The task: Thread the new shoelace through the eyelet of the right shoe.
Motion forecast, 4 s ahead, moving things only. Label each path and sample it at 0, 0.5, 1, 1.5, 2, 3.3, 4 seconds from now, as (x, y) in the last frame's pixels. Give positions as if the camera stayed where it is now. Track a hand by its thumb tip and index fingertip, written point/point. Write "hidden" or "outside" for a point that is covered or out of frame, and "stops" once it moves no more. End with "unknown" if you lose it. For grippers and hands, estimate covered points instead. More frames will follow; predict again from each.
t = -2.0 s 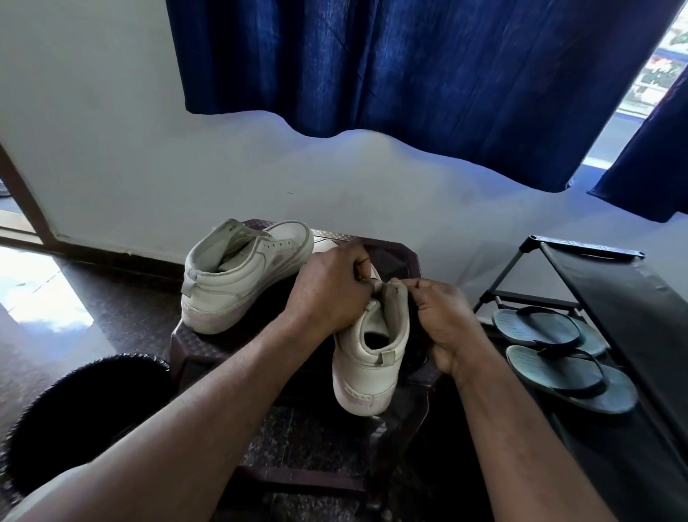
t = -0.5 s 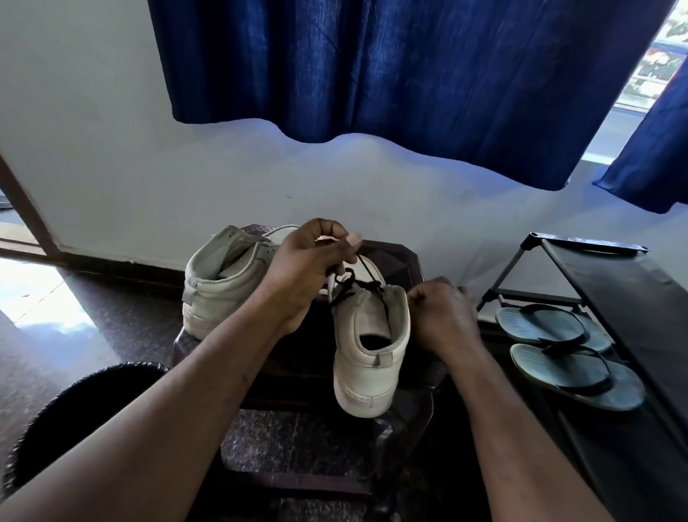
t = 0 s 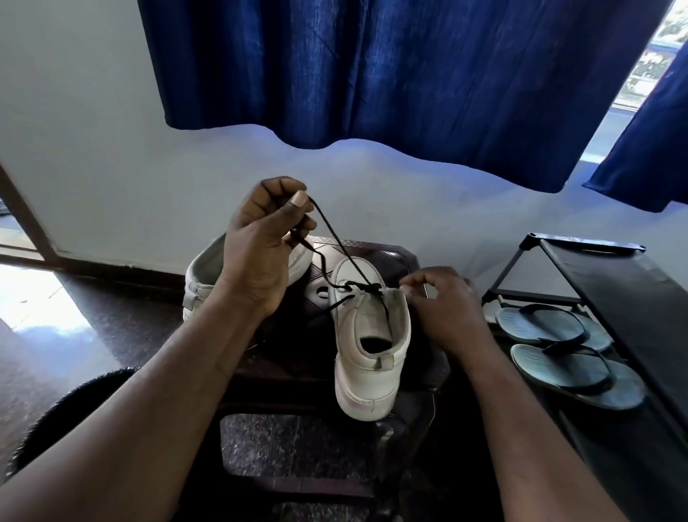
white high-top sneaker: (370, 340) (372, 339) (370, 339) (366, 338) (340, 334) stops
black shoelace: (342, 258) (340, 259) (345, 266) (351, 258) (343, 251) (340, 272) (344, 278)
left hand: (307, 203)/(302, 194) (311, 223)/(313, 186) (337, 202)/(342, 224) (334, 191)/(337, 216) (323, 187)/(334, 211) (324, 245)/(333, 241) (334, 263)/(342, 258)
right hand: (403, 289)/(398, 291) (409, 303)/(416, 325) (404, 302)/(398, 308) (391, 298)/(390, 300) (378, 298)/(374, 304) (401, 306)/(397, 309) (399, 309)/(399, 313)

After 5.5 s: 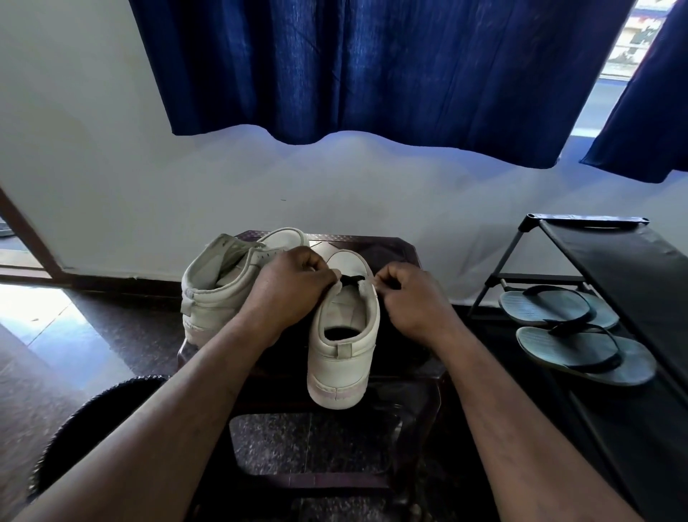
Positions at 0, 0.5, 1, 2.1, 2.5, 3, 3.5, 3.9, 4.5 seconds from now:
black shoelace: (350, 280) (349, 279) (350, 280) (373, 276) (376, 255) (390, 224) (387, 240) (377, 258) (372, 256)
left hand: (336, 269)/(328, 280) (330, 272)/(326, 294) (335, 272)/(321, 301) (334, 272)/(324, 284) (361, 240)/(367, 240) (368, 240)/(368, 257) (344, 257)/(341, 274) (366, 250)/(369, 265) (348, 260)/(344, 268)
right hand: (368, 279)/(371, 293) (368, 279)/(375, 298) (363, 276)/(371, 298) (419, 228)/(413, 243) (390, 222)/(387, 253) (438, 202)/(425, 223) (445, 199)/(436, 227) (398, 219)/(391, 251) (399, 224)/(397, 253)

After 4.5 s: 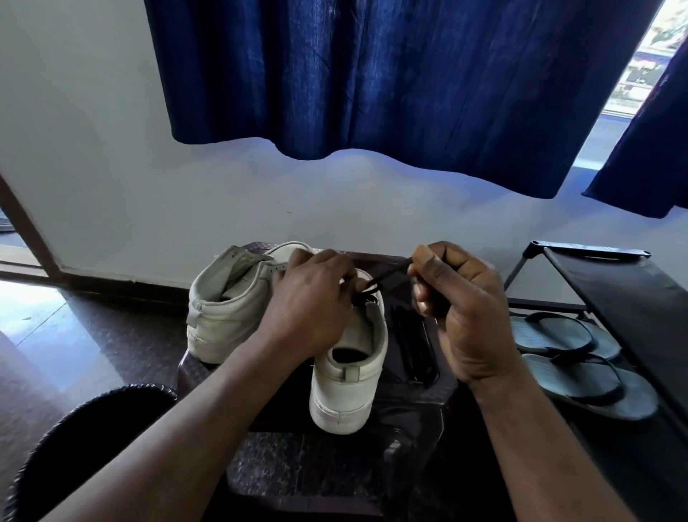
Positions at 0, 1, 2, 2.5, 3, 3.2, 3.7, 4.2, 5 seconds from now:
white high-top sneaker: (348, 354) (348, 354) (349, 353) (348, 354) (345, 352) (344, 352) (341, 350) (345, 353) (369, 356)
black shoelace: (384, 278) (388, 265) (360, 298) (363, 293) (338, 277) (334, 277) (333, 276) (346, 285) (352, 290)
left hand: (358, 279)/(353, 287) (361, 272)/(357, 282) (346, 280)/(351, 278) (357, 282)/(347, 276) (329, 286)/(303, 313) (320, 286)/(297, 316) (316, 284)/(295, 316) (341, 277)/(306, 314) (333, 307)/(344, 309)
right hand: (416, 249)/(412, 277) (427, 246)/(422, 272) (366, 291)/(370, 295) (382, 281)/(385, 285) (342, 281)/(351, 288) (347, 288)/(349, 282) (336, 304)/(336, 301) (354, 307)/(359, 300) (370, 315)/(366, 301)

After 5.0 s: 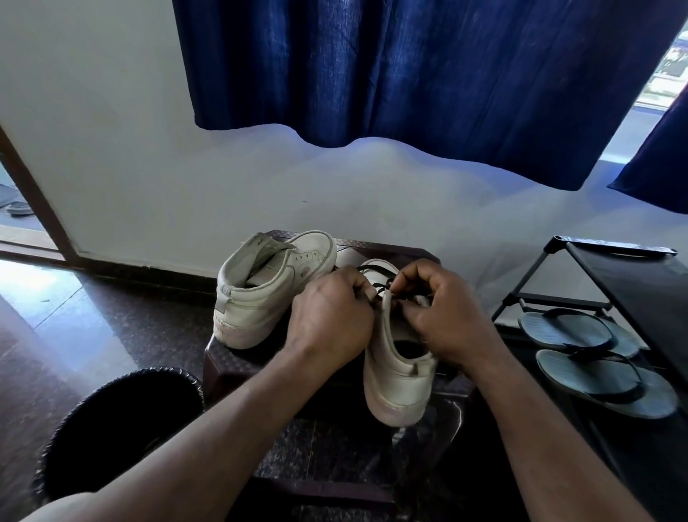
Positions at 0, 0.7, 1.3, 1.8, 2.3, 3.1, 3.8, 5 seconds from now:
black shoelace: (380, 280) (390, 283) (378, 285) (383, 282) (384, 287) (401, 288) (398, 279) (397, 291)
left hand: (360, 297)/(371, 299) (383, 290)/(389, 287) (360, 295)/(353, 308) (381, 290)/(380, 300) (349, 314)/(342, 316) (362, 293)/(361, 304) (335, 312)/(333, 316) (344, 319)/(340, 319)
right hand: (396, 306)/(393, 292) (400, 291)/(393, 281) (404, 292)/(394, 282) (404, 283)/(394, 278) (405, 272)/(408, 271) (446, 241)/(448, 234) (458, 240)/(464, 232) (438, 248)/(440, 241)

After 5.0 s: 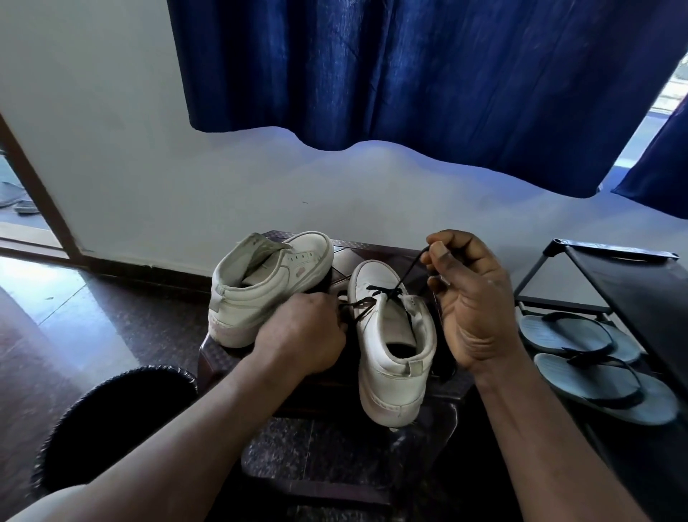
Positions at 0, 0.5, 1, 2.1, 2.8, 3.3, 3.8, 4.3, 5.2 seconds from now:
black shoelace: (390, 292) (394, 291) (391, 291) (389, 291) (380, 294) stops
left hand: (338, 319)/(334, 319) (374, 296)/(371, 309) (348, 311)/(347, 316) (346, 298)/(349, 303) (338, 319)/(335, 321) (370, 299)/(358, 314) (354, 313)/(342, 322) (374, 302)/(362, 316) (370, 279)/(362, 289)
right hand: (431, 249)/(432, 242) (417, 256)/(418, 246) (432, 256)/(432, 244) (421, 260)/(420, 252) (392, 279)/(391, 273) (395, 290)/(395, 282) (398, 287)/(395, 286) (397, 283)/(398, 291) (390, 281)/(386, 276)

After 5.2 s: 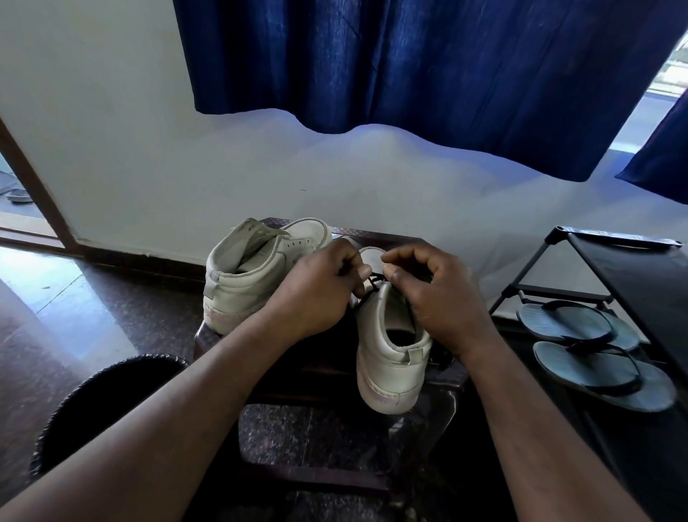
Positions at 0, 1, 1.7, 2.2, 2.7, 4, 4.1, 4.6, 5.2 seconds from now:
black shoelace: (375, 279) (440, 245) (460, 276) (399, 276) (425, 247) (384, 261) (376, 265) (394, 266) (391, 281)
left hand: (369, 266)/(360, 275) (385, 272)/(392, 279) (404, 265)/(400, 286) (401, 257)/(402, 275) (345, 268)/(354, 279) (366, 253)/(363, 263) (343, 251)/(345, 257) (388, 256)/(386, 265) (395, 270)/(394, 274)
right hand: (389, 268)/(385, 262) (510, 220)/(508, 215) (533, 224)/(529, 223) (403, 248)/(399, 275) (541, 207)/(530, 223) (421, 232)/(420, 261) (434, 226)/(429, 254) (413, 239)/(418, 264) (401, 277)/(408, 286)

